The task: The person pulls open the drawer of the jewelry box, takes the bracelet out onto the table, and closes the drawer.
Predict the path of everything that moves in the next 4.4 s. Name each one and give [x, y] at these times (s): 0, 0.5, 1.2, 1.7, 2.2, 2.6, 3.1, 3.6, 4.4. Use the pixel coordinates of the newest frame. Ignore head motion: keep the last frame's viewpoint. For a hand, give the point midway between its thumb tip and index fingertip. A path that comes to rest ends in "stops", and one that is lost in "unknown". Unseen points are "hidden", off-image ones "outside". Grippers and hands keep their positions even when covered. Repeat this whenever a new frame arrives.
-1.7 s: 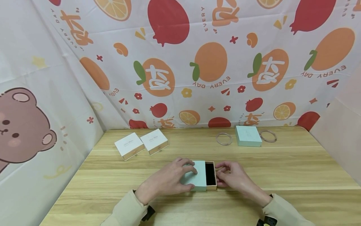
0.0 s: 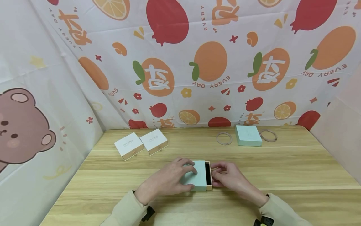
mint green jewelry box: [196, 175] [196, 176] [195, 175] [195, 176] [195, 176] [195, 175] [199, 164] [201, 151] [203, 140]
left hand: [186, 181] [186, 181] [186, 181] [186, 182] [186, 181] [186, 181] [191, 170] [193, 156] [196, 143]
right hand: [202, 171] [200, 172] [197, 172] [197, 172] [197, 175] [202, 174] [210, 173] [212, 172] [213, 174]

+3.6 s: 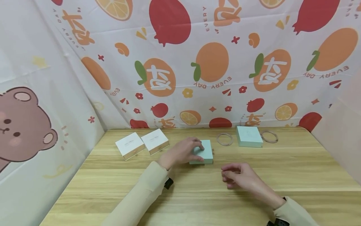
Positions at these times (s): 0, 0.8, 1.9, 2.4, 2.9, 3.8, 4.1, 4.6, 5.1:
mint green jewelry box: [202, 151] [204, 140] [206, 138] stops
left hand: [194, 157] [197, 144] [199, 140] [188, 145] [161, 154] [147, 154] [147, 154] [146, 152] [146, 150]

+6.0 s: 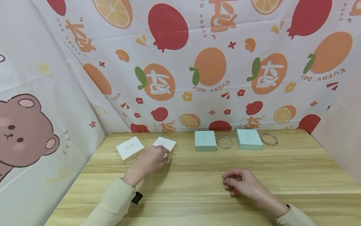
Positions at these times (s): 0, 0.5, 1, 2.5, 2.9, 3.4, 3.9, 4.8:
white jewelry box: [163, 149] [165, 152] [165, 154] [168, 172] [168, 171] [169, 175] [168, 180] [168, 183]
left hand: [158, 157] [157, 153] [158, 156] [161, 174] [160, 175] [159, 178] [159, 183] [160, 186]
right hand: [214, 181] [214, 181] [214, 181] [211, 180] [211, 180] [210, 181] [205, 182] [196, 183]

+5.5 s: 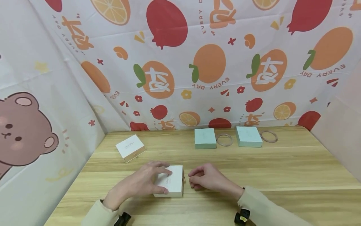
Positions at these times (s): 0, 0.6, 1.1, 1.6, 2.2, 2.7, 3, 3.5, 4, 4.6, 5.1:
right hand: [178, 179] [173, 181] [176, 182] [178, 182] [181, 182] [184, 181] [185, 182] [187, 182] [188, 182] [190, 180] [182, 174]

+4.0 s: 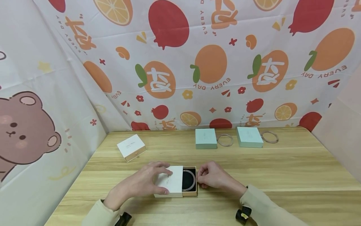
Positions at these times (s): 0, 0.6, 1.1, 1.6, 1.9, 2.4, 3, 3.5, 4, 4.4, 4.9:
pale translucent bangle bracelet: [188, 180] [188, 180] [188, 180] [188, 180] [188, 179] [189, 179] [191, 178] [192, 174] [191, 159] [189, 156] [191, 156]
right hand: [189, 181] [191, 179] [183, 174] [183, 176] [186, 176] [187, 175] [186, 172] [189, 167] [188, 156] [185, 154] [182, 153]

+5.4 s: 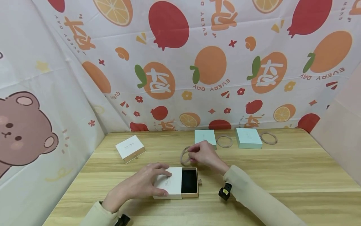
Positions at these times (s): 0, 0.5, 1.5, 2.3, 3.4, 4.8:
pale translucent bangle bracelet: [188, 156] [187, 154] [183, 149] [184, 146] [184, 144] [185, 143]
right hand: [179, 154] [180, 154] [176, 149] [174, 150] [173, 147] [190, 174]

